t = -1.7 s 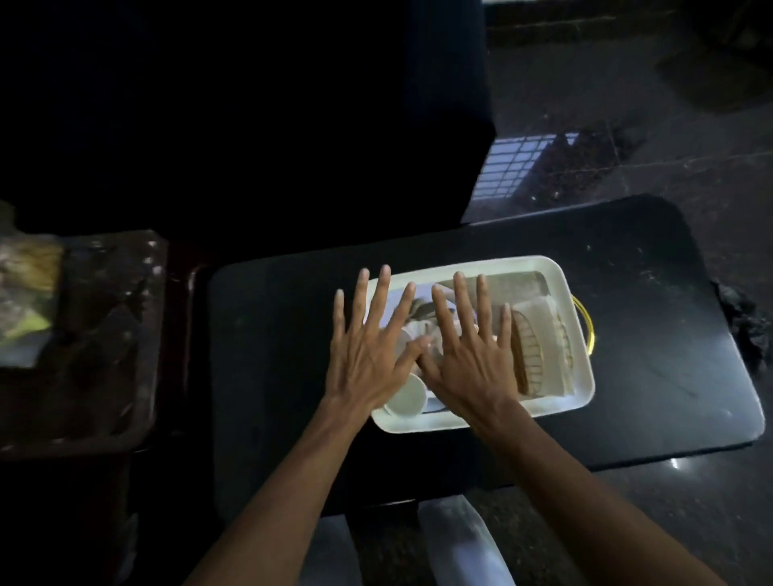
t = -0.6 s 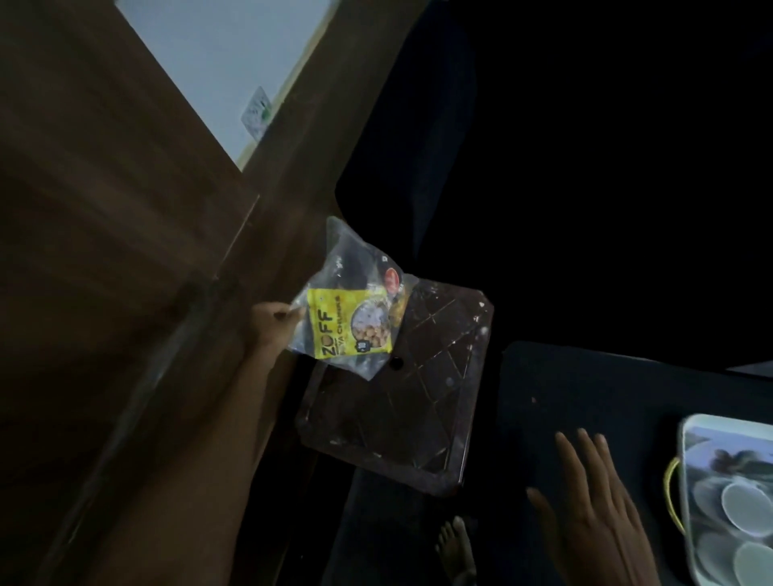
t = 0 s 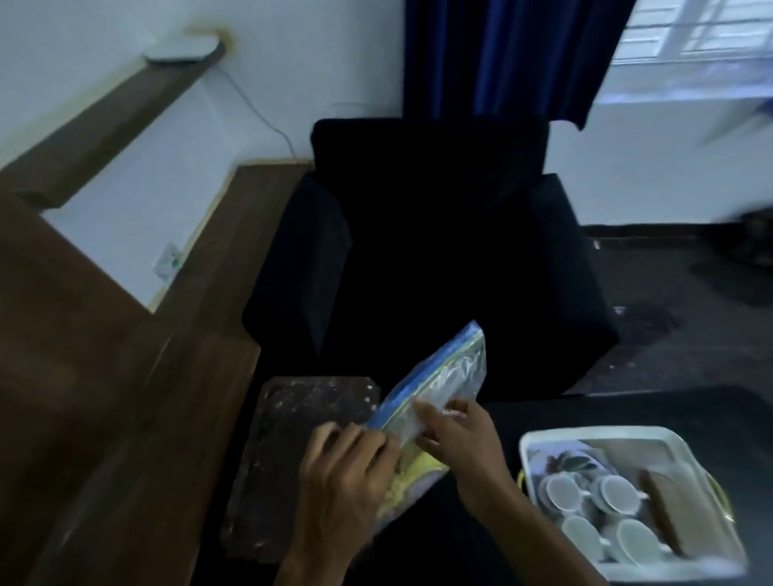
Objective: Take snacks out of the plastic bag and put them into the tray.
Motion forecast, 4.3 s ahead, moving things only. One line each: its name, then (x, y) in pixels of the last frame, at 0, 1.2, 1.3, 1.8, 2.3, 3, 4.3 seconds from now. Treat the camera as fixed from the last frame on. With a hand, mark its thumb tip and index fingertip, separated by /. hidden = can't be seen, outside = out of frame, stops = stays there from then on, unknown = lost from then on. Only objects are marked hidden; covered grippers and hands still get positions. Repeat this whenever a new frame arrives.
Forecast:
clear zip bag with blue seal: (429, 417) outside outside outside outside outside outside
yellow Zoff soya chunks packet: (408, 474) outside outside outside outside outside outside
left hand: (402, 445)/(386, 449) outside outside outside outside outside outside
right hand: (417, 405)/(429, 407) outside outside outside outside outside outside

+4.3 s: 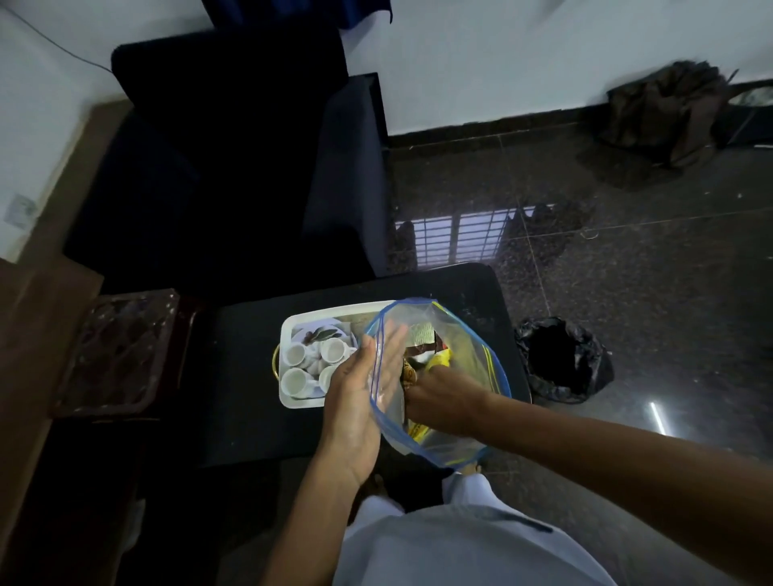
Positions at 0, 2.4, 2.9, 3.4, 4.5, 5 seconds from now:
clear zip bag with blue seal: (435, 381) (375, 407) (336, 408) (301, 419) (319, 405) (375, 379)
yellow Zoff soya chunks packet: (432, 381) (460, 337) stops
green snack packet: hidden (379, 411) (324, 422) hidden (404, 286) (451, 292)
maroon Haldiram's mixture packet: (423, 342) (380, 370) (328, 374) (288, 389) (308, 385) (367, 355)
left hand: (371, 337)/(395, 325) (314, 386)/(335, 373) (285, 381)/(315, 366) (243, 387)/(275, 373) (260, 384)/(288, 370) (319, 372)/(342, 360)
right hand: (420, 400)/(422, 402) (460, 372)/(470, 369) (346, 396)/(332, 398) (330, 438)/(310, 441) (420, 275)/(425, 271) (459, 292)/(465, 300)

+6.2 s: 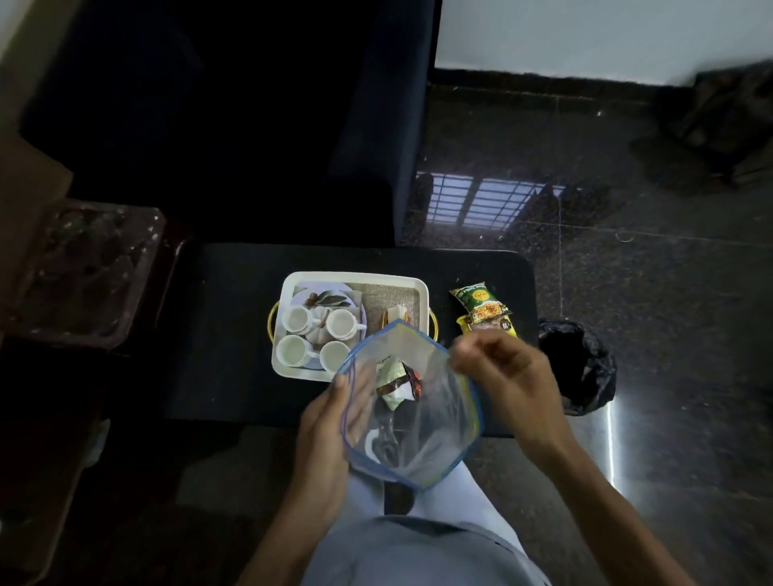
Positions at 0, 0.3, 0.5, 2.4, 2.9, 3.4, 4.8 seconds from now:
clear zip bag with blue seal: (408, 405) (389, 437) (381, 439) (405, 462) (423, 453) (440, 444) (475, 394)
maroon Haldiram's mixture packet: (397, 382) hidden hidden (474, 354) (465, 349) stops
left hand: (350, 377)/(375, 359) (335, 393)/(370, 384) (333, 405)/(364, 401) (342, 435)/(364, 440) unknown
right hand: (457, 350)/(455, 352) (380, 409)/(393, 374) (390, 403)/(402, 344) (496, 352)/(479, 348) (504, 371)/(486, 361) (492, 377)/(488, 351) (473, 416)/(469, 406)

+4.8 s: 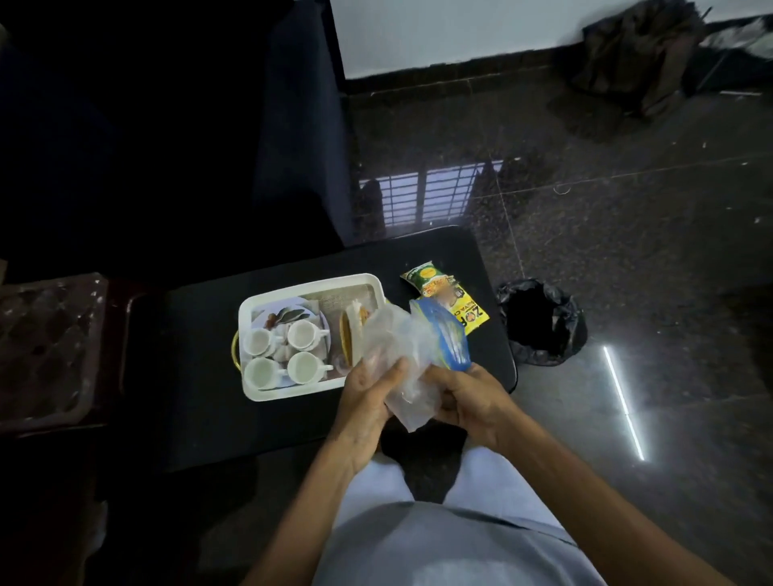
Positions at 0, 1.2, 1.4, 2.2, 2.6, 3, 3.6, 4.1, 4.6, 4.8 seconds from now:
clear zip bag with blue seal: (413, 356) (552, 312) (542, 315) hidden hidden hidden hidden hidden hidden hidden
green snack packet: (428, 280) (428, 280) (428, 280) (428, 280) (428, 280) (429, 281) (417, 262) (364, 257) (269, 268) (263, 281)
left hand: (417, 363)/(402, 343) (550, 304)/(546, 303) (539, 313)/(535, 312) (547, 306)/(540, 298) (466, 293)/(471, 284) (418, 271)/(414, 262) (415, 268)/(409, 261) (363, 266)/(355, 247) (264, 280)/(255, 265) (252, 289)/(244, 282)
right hand: (417, 378)/(414, 370) (553, 323)/(564, 322) (547, 327)/(556, 319) (548, 321)/(549, 319) (500, 301)/(499, 295) (451, 282)/(460, 281) (418, 257)/(428, 249) (362, 254)/(356, 227) (276, 281)/(283, 264) (268, 291)/(274, 279)

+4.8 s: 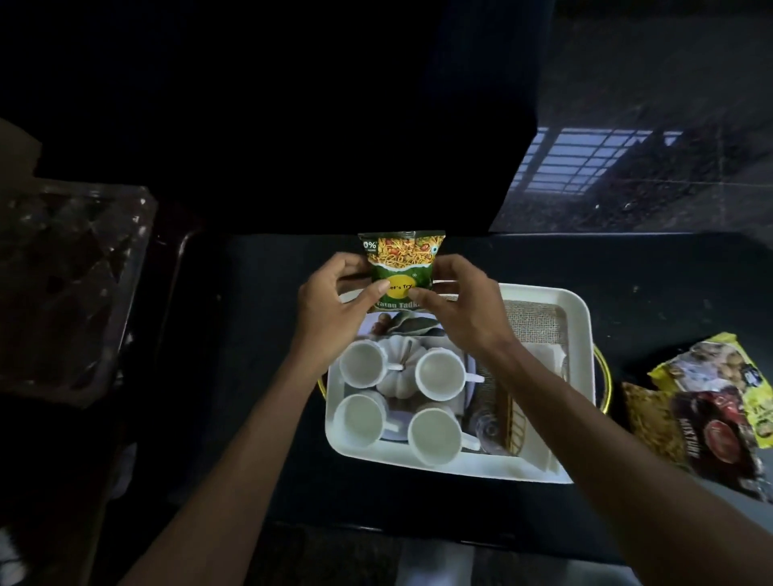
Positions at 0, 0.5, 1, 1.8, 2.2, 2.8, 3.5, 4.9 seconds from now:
green snack packet: (402, 269) (373, 279) (368, 284) stops
maroon Haldiram's mixture packet: (697, 433) (697, 433) (697, 433) (699, 435) (720, 424) (727, 358) (464, 283) (424, 291)
left hand: (384, 284)/(374, 268) (357, 289)/(350, 277) (466, 300)/(465, 275) (690, 439)/(685, 387) (708, 420)/(692, 388) (736, 362)/(684, 327) (438, 309)/(433, 283) (572, 321)/(584, 303)
right hand: (411, 292)/(423, 270) (380, 295)/(399, 277) (530, 315)/(548, 296) (744, 447)/(763, 407) outside/(766, 431) (745, 396)/(743, 365) (481, 292)/(493, 279) (629, 349)/(645, 334)

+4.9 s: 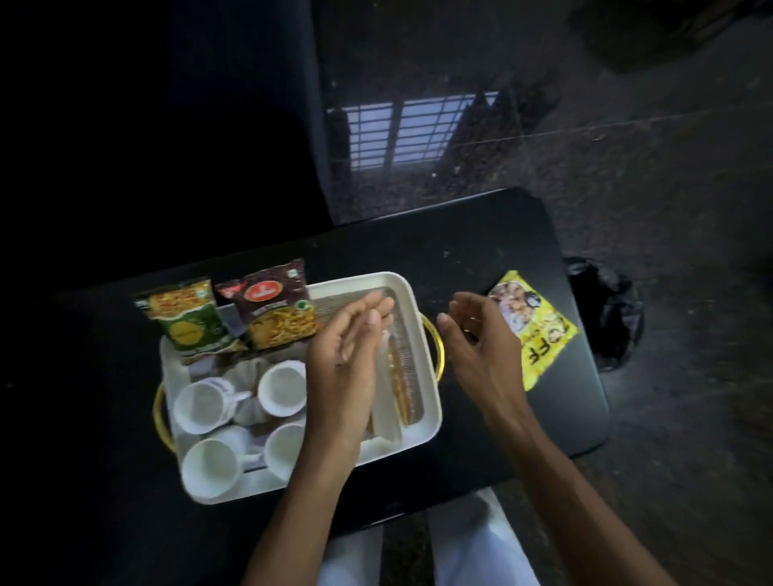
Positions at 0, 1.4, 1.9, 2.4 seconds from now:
yellow Zoff soya chunks packet: (531, 326) (499, 319) (405, 259) (366, 281)
left hand: (373, 312)/(384, 292) (500, 319)/(510, 290) (393, 277)/(385, 265) (335, 295)/(315, 285)
right hand: (442, 316)/(455, 298) (522, 312)/(502, 297) (429, 269)/(437, 246) (389, 280)/(398, 265)

